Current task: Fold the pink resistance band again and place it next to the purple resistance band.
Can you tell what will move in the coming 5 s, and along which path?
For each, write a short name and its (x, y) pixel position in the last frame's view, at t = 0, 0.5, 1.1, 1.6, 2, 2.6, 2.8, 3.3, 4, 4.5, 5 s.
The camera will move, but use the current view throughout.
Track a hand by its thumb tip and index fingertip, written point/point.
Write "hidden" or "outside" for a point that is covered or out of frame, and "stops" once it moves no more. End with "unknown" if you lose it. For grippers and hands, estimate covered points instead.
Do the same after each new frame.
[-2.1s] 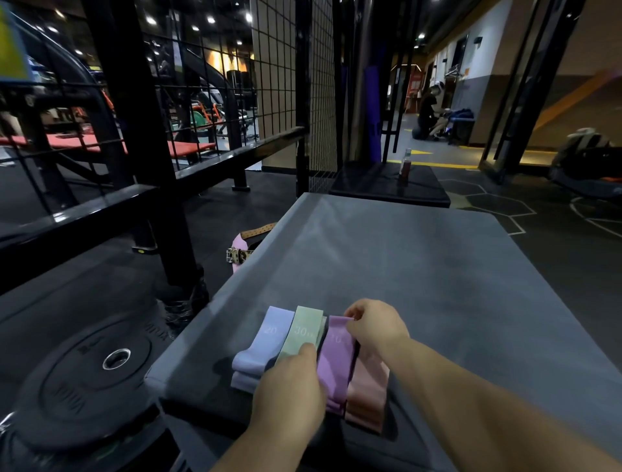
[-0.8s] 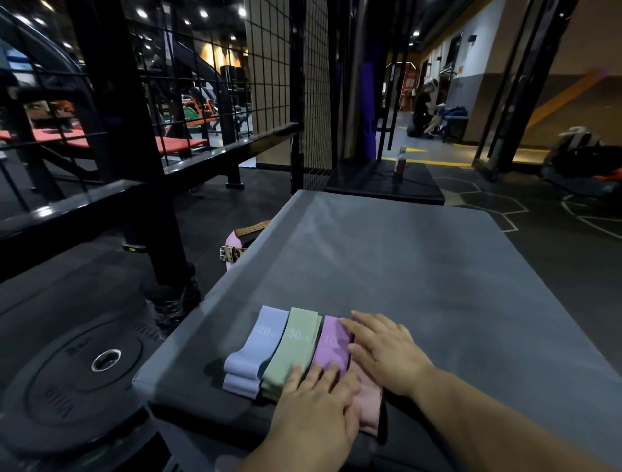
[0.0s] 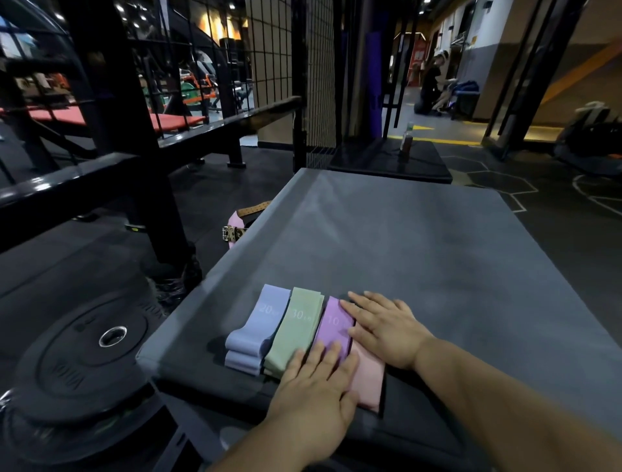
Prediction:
blue resistance band: (259, 319) (259, 319) (259, 319) (259, 319) (259, 319) (259, 319) (259, 319) (259, 319) (259, 319) (259, 319) (240, 318)
left hand: (353, 403)/(352, 384) (354, 383)/(356, 344) (353, 383)/(356, 343) (349, 362)/(351, 325) (301, 336)/(290, 314) (300, 346)/(288, 324) (298, 349)/(287, 321) (297, 353)/(284, 319) (296, 338)/(284, 309) (238, 344)/(229, 346) (239, 329)/(242, 327)
right hand: (345, 327)/(341, 298) (356, 321)/(345, 287) (349, 323)/(338, 298) (355, 309)/(339, 280) (312, 299)/(301, 280) (308, 305)/(300, 279) (297, 319)/(291, 292) (301, 321)/(291, 295) (298, 317)/(291, 290) (272, 328)/(279, 333) (258, 339)/(261, 324)

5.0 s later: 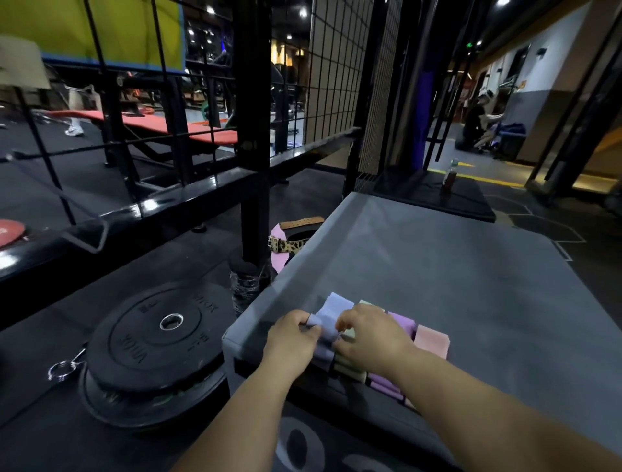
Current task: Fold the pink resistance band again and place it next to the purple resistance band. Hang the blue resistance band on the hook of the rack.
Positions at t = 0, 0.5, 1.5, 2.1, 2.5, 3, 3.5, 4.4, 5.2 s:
blue resistance band: (329, 314) (324, 301) (153, 356) (179, 280) (7, 295) (63, 252) (34, 192) (61, 219) (84, 225)
left hand: (317, 326)/(318, 324) (317, 288)/(318, 282) (200, 253)/(192, 262) (191, 237)/(206, 231) (78, 284)/(92, 275) (33, 244)/(38, 261) (6, 198)/(12, 212) outside/(21, 219) (49, 212)/(26, 203)
right hand: (334, 337)/(333, 325) (337, 301)/(337, 301) (208, 286)/(215, 307) (187, 226)/(208, 249) (85, 248)/(119, 255) (88, 228)/(104, 255) (32, 170)/(61, 186) (62, 180)/(82, 194) (80, 182)/(78, 199)

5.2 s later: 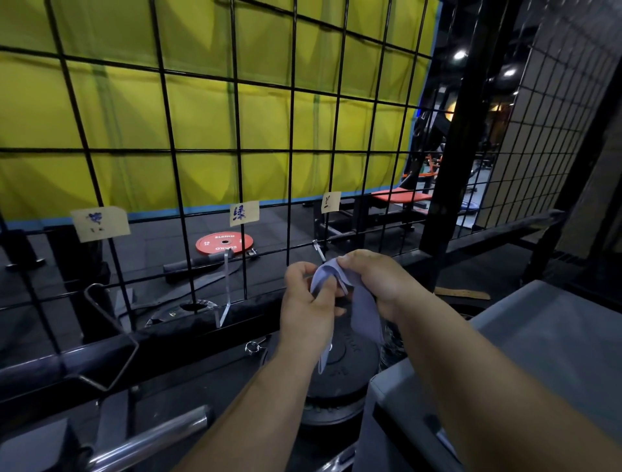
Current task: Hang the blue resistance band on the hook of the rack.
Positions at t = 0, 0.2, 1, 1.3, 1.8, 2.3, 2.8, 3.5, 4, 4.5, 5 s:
blue resistance band: (352, 297) (352, 297) (355, 321) (350, 317) (343, 318) (352, 307) (350, 307) (357, 311) (360, 315) (356, 332) (350, 331)
left hand: (328, 278)/(320, 271) (329, 285)/(326, 270) (336, 302)/(344, 288) (342, 307)/(332, 276) (337, 296)/(340, 279) (338, 295)/(337, 283) (330, 296)/(330, 276) (333, 294)/(329, 280) (336, 282)/(329, 286) (341, 298)/(330, 287) (341, 330)/(346, 325)
right hand: (338, 260)/(337, 271) (341, 263)/(335, 272) (351, 281)/(333, 291) (350, 277)/(336, 285) (339, 275)/(332, 290) (336, 272)/(331, 287) (333, 273)/(330, 288) (341, 277)/(337, 292) (342, 286)/(352, 305) (351, 322)/(352, 336) (362, 344)/(356, 351)

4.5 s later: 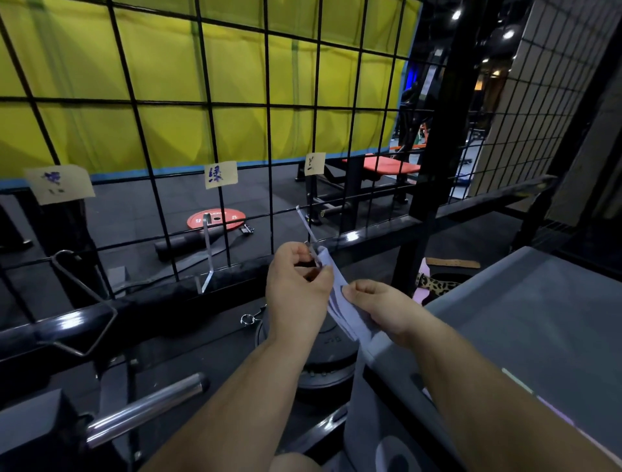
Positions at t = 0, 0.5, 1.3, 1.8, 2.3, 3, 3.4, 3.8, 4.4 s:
blue resistance band: (342, 297) (336, 296) (331, 288) (331, 282) (335, 280) (335, 281) (333, 283) (330, 288) (327, 272)
left hand: (327, 264)/(314, 252) (328, 295)/(332, 290) (331, 296)/(329, 300) (308, 271)/(300, 240) (313, 266)/(317, 239) (309, 261)/(315, 243) (307, 257)/(308, 231) (314, 262)/(315, 245) (309, 247)/(317, 247)
right hand: (338, 288)/(339, 301) (350, 310)/(344, 317) (340, 268)/(338, 284) (330, 255)/(320, 268) (321, 244)/(312, 253) (322, 239)/(318, 258) (321, 247)/(322, 264) (317, 249)/(305, 264) (320, 239)/(316, 268)

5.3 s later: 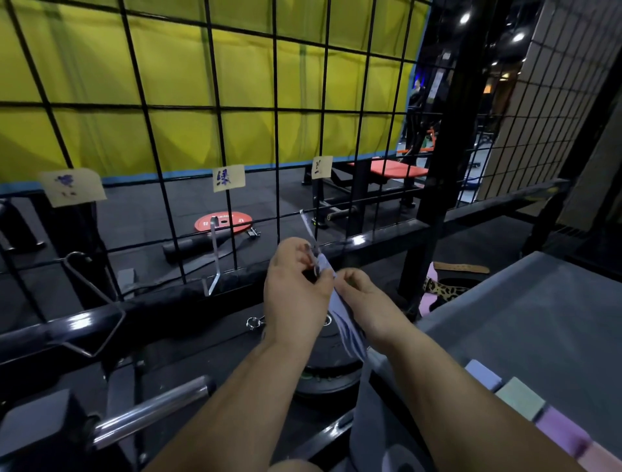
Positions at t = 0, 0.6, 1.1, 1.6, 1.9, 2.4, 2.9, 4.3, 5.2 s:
blue resistance band: (340, 309) (336, 311) (335, 312) (331, 313) (331, 310) (316, 319) stops
blue resistance band: (483, 375) (483, 375) (483, 375) (483, 375) (483, 375) (483, 375) (467, 386) (422, 340) (370, 338)
left hand: (327, 266)/(312, 249) (339, 325)/(336, 318) (342, 339)/(340, 339) (335, 338)/(333, 339) (336, 337)/(332, 359) (357, 353)/(362, 368) (425, 397)/(427, 390) (423, 337)/(418, 309) (383, 306)/(358, 283)
right hand: (335, 276)/(328, 286) (345, 316)/(333, 329) (345, 329)/(340, 344) (341, 330)/(338, 347) (341, 329)/(337, 342) (398, 344)/(403, 359) (448, 408)/(470, 416) (421, 304)/(427, 324) (377, 302)/(388, 297)

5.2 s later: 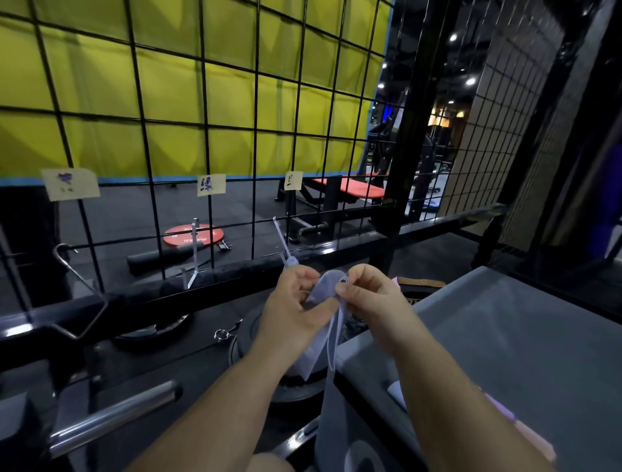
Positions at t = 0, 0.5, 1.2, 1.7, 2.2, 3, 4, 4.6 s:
blue resistance band: (326, 311) (303, 287) (290, 261) (297, 271) (299, 273) (300, 291) stops
left hand: (341, 297)/(321, 278) (304, 292)/(294, 285) (265, 247)/(265, 245) (271, 254)/(271, 247) (279, 267)/(277, 245) (278, 272)/(287, 243) (292, 273)/(291, 253) (285, 276)/(297, 248)
right hand: (335, 292)/(346, 289) (319, 286)/(323, 279) (284, 239)/(279, 235) (289, 248)/(284, 247) (289, 252)/(290, 240) (303, 253)/(297, 249) (298, 262)/(293, 265) (302, 260)/(296, 268)

